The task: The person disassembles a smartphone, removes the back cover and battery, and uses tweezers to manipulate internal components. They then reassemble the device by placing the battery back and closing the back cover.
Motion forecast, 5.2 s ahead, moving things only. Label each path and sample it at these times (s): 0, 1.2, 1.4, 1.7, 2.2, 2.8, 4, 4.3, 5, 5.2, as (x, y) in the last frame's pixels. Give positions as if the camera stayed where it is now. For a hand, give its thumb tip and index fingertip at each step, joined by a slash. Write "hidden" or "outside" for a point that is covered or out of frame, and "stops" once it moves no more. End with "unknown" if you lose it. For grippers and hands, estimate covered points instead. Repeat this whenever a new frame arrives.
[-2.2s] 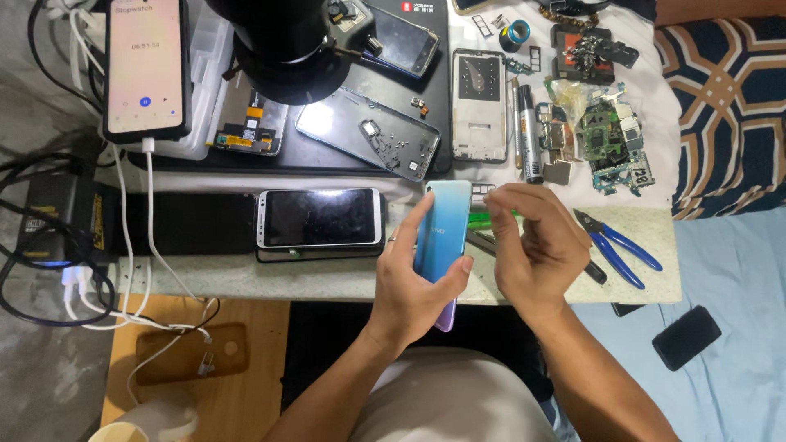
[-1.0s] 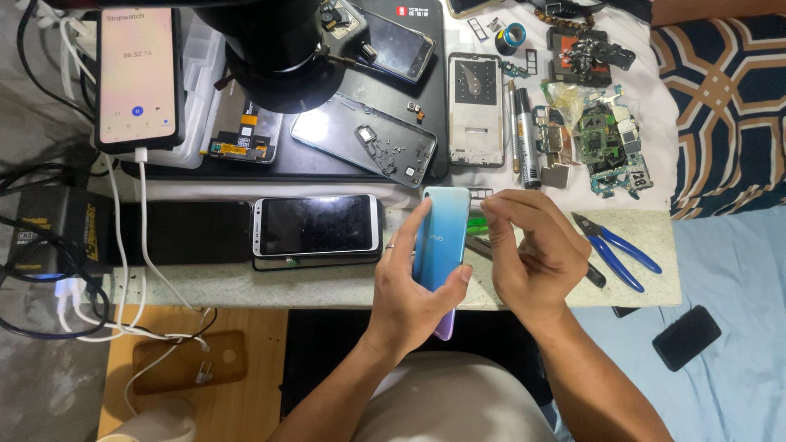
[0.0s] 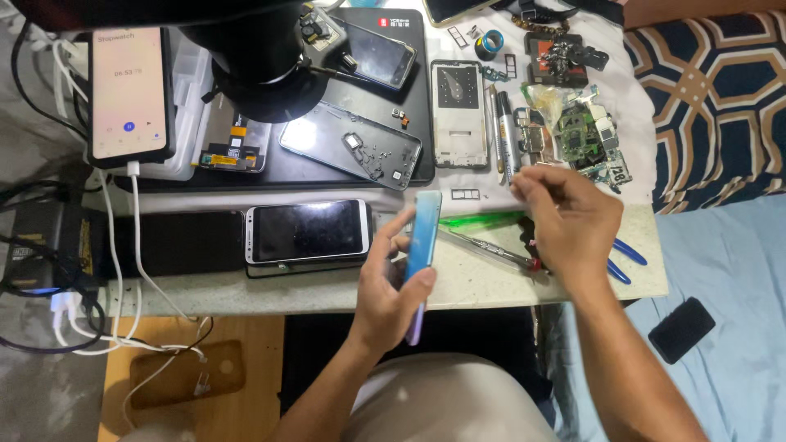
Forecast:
blue gradient smartphone: (422, 264) (431, 256) (412, 266) (396, 279) (381, 282) (420, 282) (415, 277) (414, 274) (415, 261) (409, 261)
silver metal craft knife: (496, 131) (496, 131) (496, 131) (496, 131) (496, 131) (496, 131) (489, 143) (493, 158) (531, 208) (529, 211)
left hand: (432, 272)/(414, 210) (400, 256)/(425, 232) (390, 270)/(405, 243) (386, 299)/(386, 261) (373, 301)/(368, 257) (407, 298)/(413, 278) (403, 288)/(398, 275) (403, 286)/(398, 274) (402, 277)/(401, 260) (401, 276)/(399, 257)
right hand: (530, 174)/(530, 167) (447, 288)/(461, 234) (425, 299)/(439, 238) (434, 311)/(439, 268) (478, 299)/(482, 288) (470, 300)/(471, 286) (499, 169)/(511, 181) (512, 176)/(515, 187) (494, 239)/(497, 227) (488, 240)/(491, 225)

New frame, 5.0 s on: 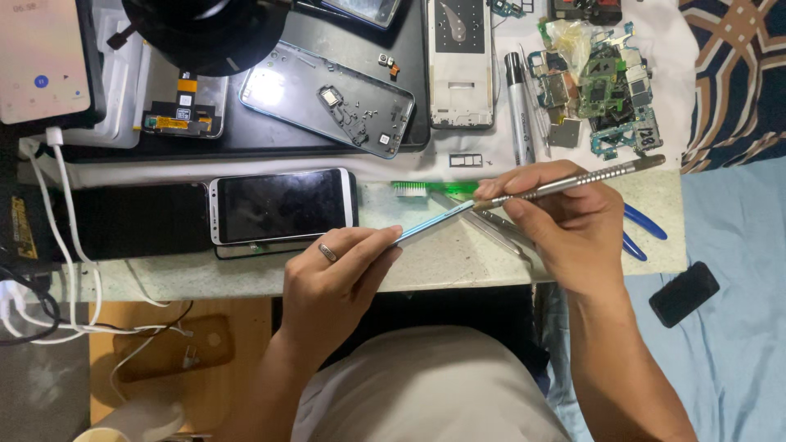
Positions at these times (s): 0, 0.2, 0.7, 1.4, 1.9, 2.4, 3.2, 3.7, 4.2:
blue gradient smartphone: (411, 231) (405, 231) (404, 230) (402, 232) (402, 233) (405, 231) (407, 235) (419, 238) (465, 249)
silver metal craft knife: (567, 183) (561, 186) (558, 186) (555, 186) (555, 201) (540, 245) (548, 79) (547, 69) (547, 69)
left hand: (396, 249)/(395, 230) (395, 248)/(393, 227) (394, 248)/(390, 225) (393, 248)/(391, 227) (393, 247)/(391, 226) (392, 247)/(388, 224) (393, 247)/(389, 229) (401, 251)/(390, 236) (424, 224)/(430, 210)
right hand: (507, 206)/(512, 193) (499, 207)/(505, 190) (494, 203)/(498, 188) (492, 203)/(496, 187) (492, 213)/(495, 195) (489, 233)/(495, 221) (549, 96)/(553, 83) (535, 151)/(547, 124) (480, 241)/(480, 210)

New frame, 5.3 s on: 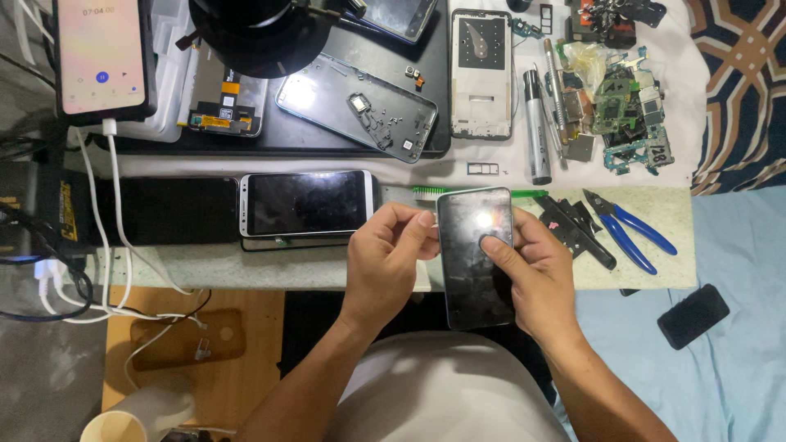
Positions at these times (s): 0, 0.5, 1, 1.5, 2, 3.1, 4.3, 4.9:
blue gradient smartphone: (476, 259) (490, 254) (464, 271) (454, 263) (455, 264) (452, 263) (475, 263) (472, 246)
white SIM card tray: (431, 222) (424, 220) (443, 236) (442, 237) (448, 240) (500, 159) (488, 161) (488, 161)
left hand: (426, 216)/(433, 223) (405, 214)/(414, 226) (423, 230)/(436, 235) (426, 232)/(434, 236) (431, 235)/(436, 234) (446, 290)/(425, 273) (424, 253)/(425, 233) (432, 231)/(445, 220)
right hand: (487, 243)/(486, 208) (498, 236)/(500, 203) (457, 261)/(457, 211) (444, 263)/(452, 222) (456, 253)/(460, 231) (508, 171)/(516, 149) (474, 290)/(475, 231) (452, 293)/(474, 226)

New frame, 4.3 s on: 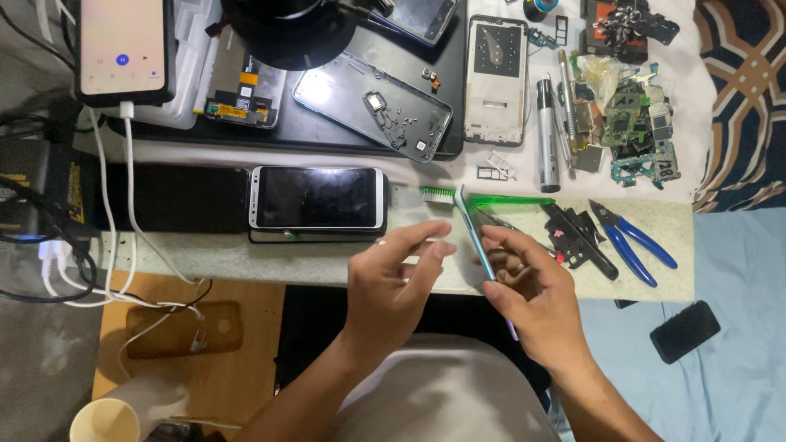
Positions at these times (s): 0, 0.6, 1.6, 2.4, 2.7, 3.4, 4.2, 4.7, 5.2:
blue gradient smartphone: (486, 263) (486, 245) (482, 256) (479, 260) (479, 268) (483, 272) (497, 289) (499, 299) (495, 280)
left hand: (439, 250)/(440, 231) (448, 228)/(460, 218) (445, 236)/(451, 199) (434, 232)/(442, 212) (430, 249)/(439, 226) (426, 264)/(439, 247) (440, 279)/(453, 266) (447, 278)/(465, 258) (425, 254)/(443, 241)
right hand: (485, 290)/(489, 230) (463, 291)/(490, 225) (460, 298)/(487, 230) (458, 302)/(484, 238) (466, 313)/(498, 232) (473, 316)/(499, 234) (493, 326)/(502, 251) (495, 335)/(502, 262) (510, 315)/(546, 233)

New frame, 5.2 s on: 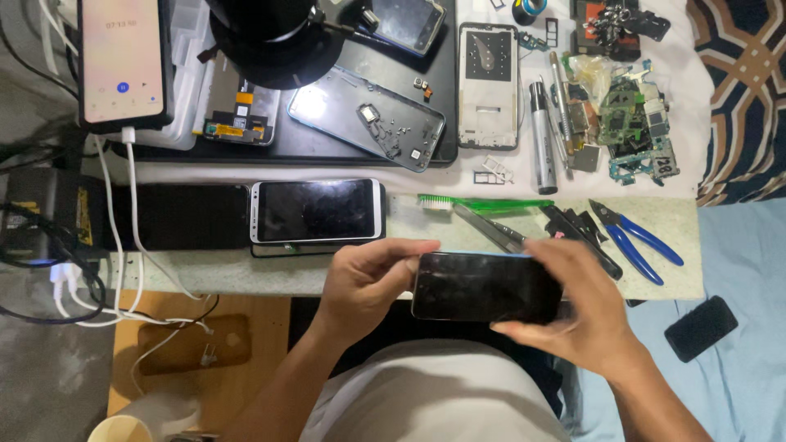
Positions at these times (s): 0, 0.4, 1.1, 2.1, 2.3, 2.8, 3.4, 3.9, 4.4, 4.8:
blue gradient smartphone: (486, 287) (533, 262) (539, 261) (492, 308) (489, 313) (513, 280) (492, 284) (499, 297) (521, 290) (487, 264)
left hand: (417, 264)/(435, 250) (448, 298)/(463, 280) (480, 314)/(489, 284) (460, 258)/(471, 220) (463, 248)/(481, 219) (480, 262)/(489, 222) (458, 248)/(466, 219) (447, 261)/(457, 252) (446, 269)/(463, 254) (416, 260)/(428, 246)
right hand: (503, 322)/(533, 240) (574, 240)/(595, 209) (565, 213)/(575, 193) (500, 247)/(492, 237) (498, 250)/(489, 238) (513, 208)/(505, 203) (491, 225)/(488, 216) (482, 253)/(481, 238) (477, 271)/(482, 217) (476, 322)/(511, 211)

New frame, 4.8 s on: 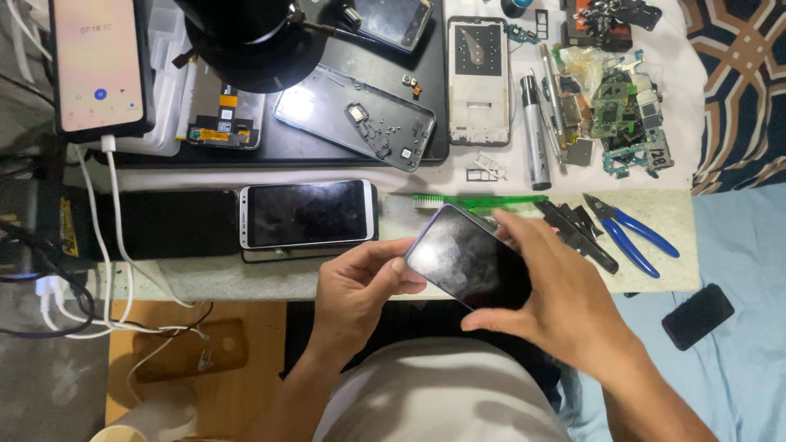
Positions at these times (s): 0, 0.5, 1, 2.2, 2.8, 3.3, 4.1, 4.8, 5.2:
blue gradient smartphone: (476, 264) (500, 279) (507, 282) (489, 290) (485, 298) (480, 291) (475, 227) (468, 241) (465, 248)
left hand: (404, 262)/(417, 246) (430, 308)/(453, 265) (435, 311)/(454, 279) (423, 282)/(433, 263) (417, 289)/(423, 286) (412, 296)/(432, 282) (438, 302)/(444, 257) (448, 286)/(447, 262) (443, 275)/(446, 230)
right hand: (466, 324)/(499, 210) (484, 320)/(505, 229) (491, 317)/(507, 231) (476, 320)/(482, 243) (491, 325)/(471, 251) (508, 315)/(460, 254) (455, 283)/(506, 195) (455, 302)/(489, 201) (457, 311)/(486, 206)

